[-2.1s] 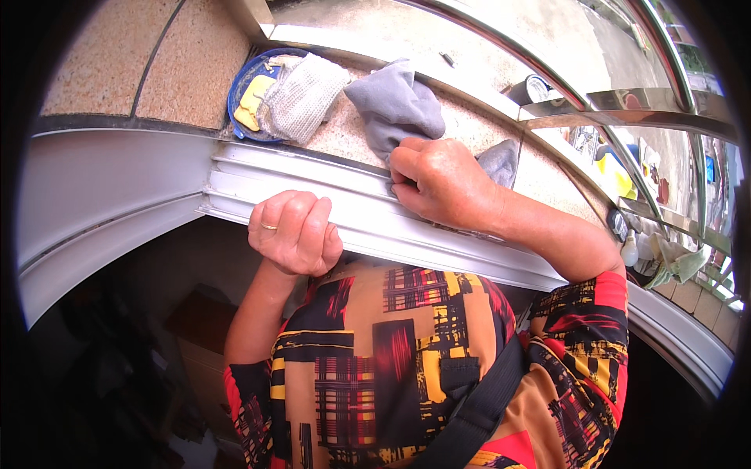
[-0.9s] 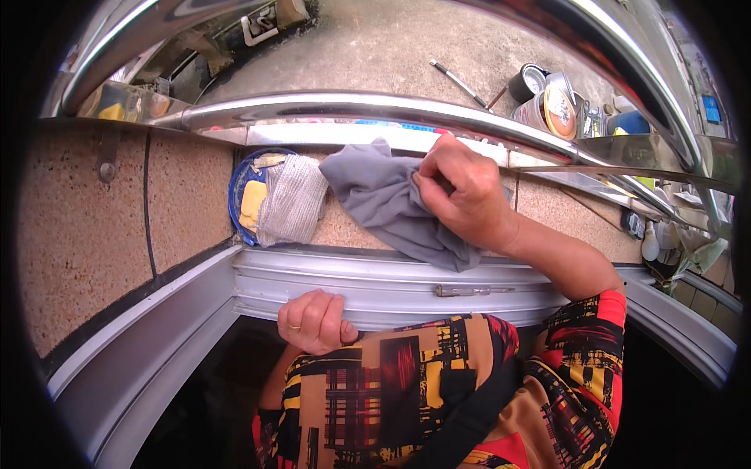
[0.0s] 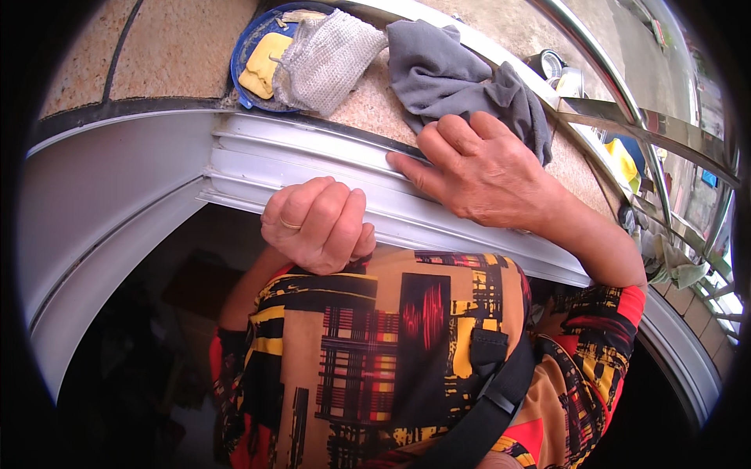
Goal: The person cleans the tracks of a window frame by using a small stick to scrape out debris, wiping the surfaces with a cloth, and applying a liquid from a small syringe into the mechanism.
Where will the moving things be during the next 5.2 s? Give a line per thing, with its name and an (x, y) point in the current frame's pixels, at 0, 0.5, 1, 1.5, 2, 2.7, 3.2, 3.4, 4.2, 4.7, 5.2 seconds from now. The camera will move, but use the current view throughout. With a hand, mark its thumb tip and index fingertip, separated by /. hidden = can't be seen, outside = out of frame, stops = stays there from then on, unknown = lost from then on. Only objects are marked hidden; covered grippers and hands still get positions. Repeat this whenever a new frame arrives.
blue dish with yellow soap and mesh scrubber: (296, 61) (296, 61) (283, 61) (311, 45) (571, 150) (578, 186) hidden hidden hidden hidden hidden
red plastic cutter with loop handle: hidden hidden hidden hidden (288, 32) (288, 32) (288, 32) (288, 32) (301, 78) outside (285, 56)
left hand: (366, 220)/(359, 190) (370, 215)/(365, 191) (380, 217)/(367, 199) (377, 213)/(370, 193) (363, 211)/(357, 193) (354, 208)/(350, 187) (370, 203)/(367, 184) (375, 206)/(371, 187) (377, 193)/(368, 173) (373, 197)/(367, 177) (367, 195)/(362, 178)
right hand: (438, 174)/(413, 149) (447, 120)/(426, 97) (356, 102)/(351, 87) (417, 114)/(419, 98) (590, 217)/(592, 198) (587, 224)/(589, 222) (513, 137)/(509, 115) (347, 48)/(340, 39) (341, 72)/(348, 53) (351, 39)/(340, 26) (352, 96)/(348, 83)

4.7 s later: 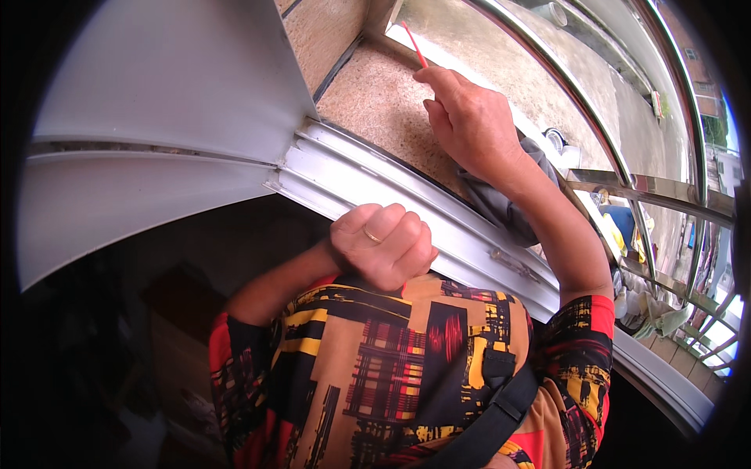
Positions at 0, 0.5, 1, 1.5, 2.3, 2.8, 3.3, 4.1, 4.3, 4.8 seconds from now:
gray cloth: (499, 202) (499, 202) (499, 202) (499, 202) (493, 164) (472, 169) (419, 106) (420, 99) (426, 116) (431, 132)
red plastic cutter with loop handle: (417, 49) (390, 101) (613, 258) (600, 266) hidden hidden hidden hidden (623, 264) hidden
left hand: (422, 242)/(422, 224) (419, 239)/(418, 224) (407, 245)/(405, 223) (418, 244)/(418, 222) (420, 249)/(420, 227) (408, 267)/(409, 239) (418, 257)/(424, 237) (418, 248)/(422, 230) (422, 247)/(423, 229) (427, 249)/(426, 229)
right hand: (435, 100)/(430, 86) (426, 152)/(425, 140) (600, 273)/(600, 263) (608, 295)/(607, 286) (513, 167)/(495, 155) (492, 230)/(486, 218) (354, 117)/(351, 109) (423, 129)/(402, 107) (370, 120)/(347, 82) (520, 84)/(516, 58)

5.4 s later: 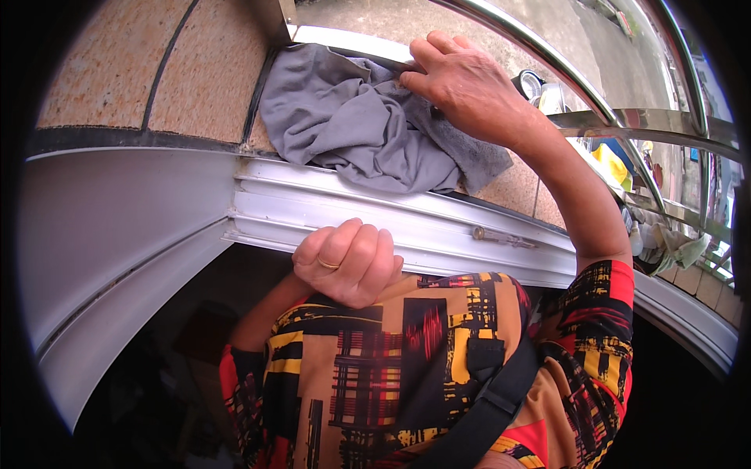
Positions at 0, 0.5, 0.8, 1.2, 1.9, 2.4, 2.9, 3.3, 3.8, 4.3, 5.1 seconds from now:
red plastic cutter with loop handle: hidden hidden hidden hidden (586, 204) (608, 201) (448, 113) (446, 102) (493, 120) (478, 113) (420, 103)
pale yellow soap scrap: (410, 87) (405, 87) (482, 118) (558, 163) (570, 216) hidden hidden hidden hidden hidden hidden
left hand: (390, 250)/(383, 231) (389, 248)/(383, 230) (386, 251)/(382, 232) (374, 246)/(369, 225) (366, 244)/(360, 221) (372, 245)/(371, 225) (386, 249)/(384, 229) stops
right hand: (431, 91)/(410, 80) (427, 99)/(427, 93) (452, 118)/(452, 111) (566, 183)/(569, 158) (594, 225)/(596, 215) (608, 222)/(613, 222) (482, 140)/(483, 135) (459, 124)/(463, 121) (501, 136)/(502, 134) (497, 146)/(496, 141) (455, 147)/(453, 138)

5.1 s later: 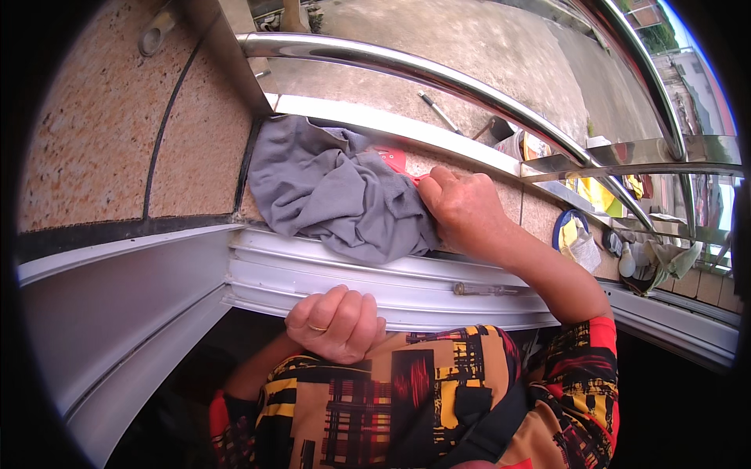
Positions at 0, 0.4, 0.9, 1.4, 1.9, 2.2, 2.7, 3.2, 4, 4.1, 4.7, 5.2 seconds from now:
gray cloth: (334, 193) (334, 193) (334, 193) (334, 193) (334, 193) (334, 193) (334, 193) (342, 197) (357, 203) (357, 203) (357, 203) (311, 175)
red plastic cutter with loop handle: (399, 165) (410, 173) (425, 182) (496, 207) (583, 248) stops
left hand: (372, 313)/(369, 296) (372, 314)/(368, 294) (372, 312)/(366, 292) (361, 312)/(354, 292) (358, 312)/(351, 290) (363, 314)/(355, 292) (366, 311)/(361, 294) (366, 314)/(361, 293) (371, 320)/(366, 296) (374, 320)/(366, 297) (380, 320)/(368, 298) (381, 331)/(369, 306)
right hand: (436, 204)/(433, 195) (338, 171)/(341, 165) (456, 222)/(457, 214) (511, 243)/(514, 239) (590, 254)/(591, 252) (592, 251)/(591, 240) (346, 247)/(325, 193) (318, 214)/(311, 155) (412, 162)/(403, 154) (408, 165)/(401, 159) (459, 100)/(457, 83) (296, 194)/(275, 151)

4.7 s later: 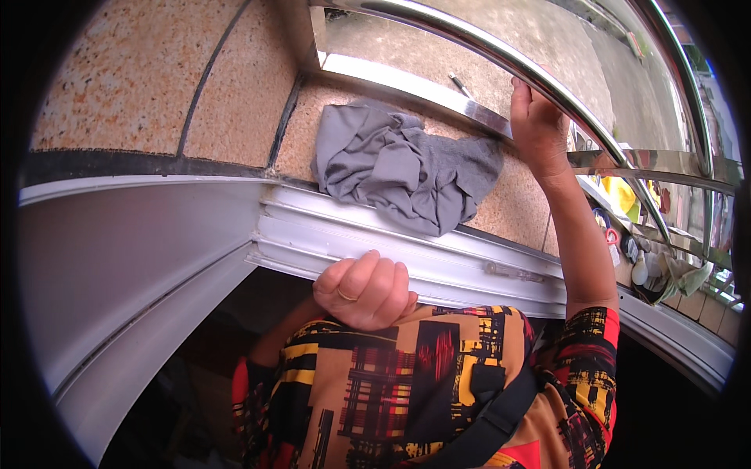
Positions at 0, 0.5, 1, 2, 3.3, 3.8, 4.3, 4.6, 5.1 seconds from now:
gray cloth: (401, 168) (351, 135) (506, 187) (463, 167) (361, 134) (352, 164) (351, 132) (340, 132) (370, 91)
left hand: (410, 291)/(399, 267) (412, 301)/(402, 275) (408, 292)/(401, 264) (371, 264)/(362, 235) (394, 274)/(384, 242) (393, 268)/(381, 238) (394, 276)/(382, 242) (401, 272)/(388, 254) (438, 254)/(419, 218)
right hand: (505, 82)/(505, 65) (332, 153)/(314, 106) (518, 207)/(507, 167) (463, 198)/(451, 158) (376, 162)/(346, 130) (383, 173)/(357, 174) (356, 140)/(314, 130) (363, 138)/(318, 124) (391, 100)/(346, 80)

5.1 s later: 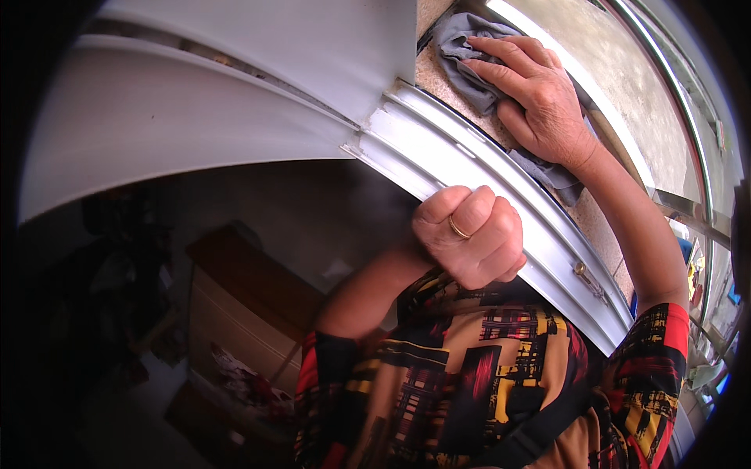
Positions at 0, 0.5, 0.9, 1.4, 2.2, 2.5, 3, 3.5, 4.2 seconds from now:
gray cloth: (493, 80) (500, 151) (499, 163) (509, 135) stops
left hand: (520, 251)/(511, 211) (471, 222)/(464, 197) (421, 213)/(421, 187) (375, 185)/(379, 161) (509, 206)/(543, 213) (534, 217)/(548, 238) (547, 195)/(553, 187) (536, 256)/(557, 282) (554, 252)/(576, 265)
right hand: (509, 94)/(472, 63) (506, 158)/(485, 138) (499, 164)/(479, 146) (516, 111)/(500, 93) (614, 296)/(618, 288) (606, 306)/(612, 299) (591, 331)/(600, 324) (591, 340)/(602, 332) (597, 342)/(610, 335)

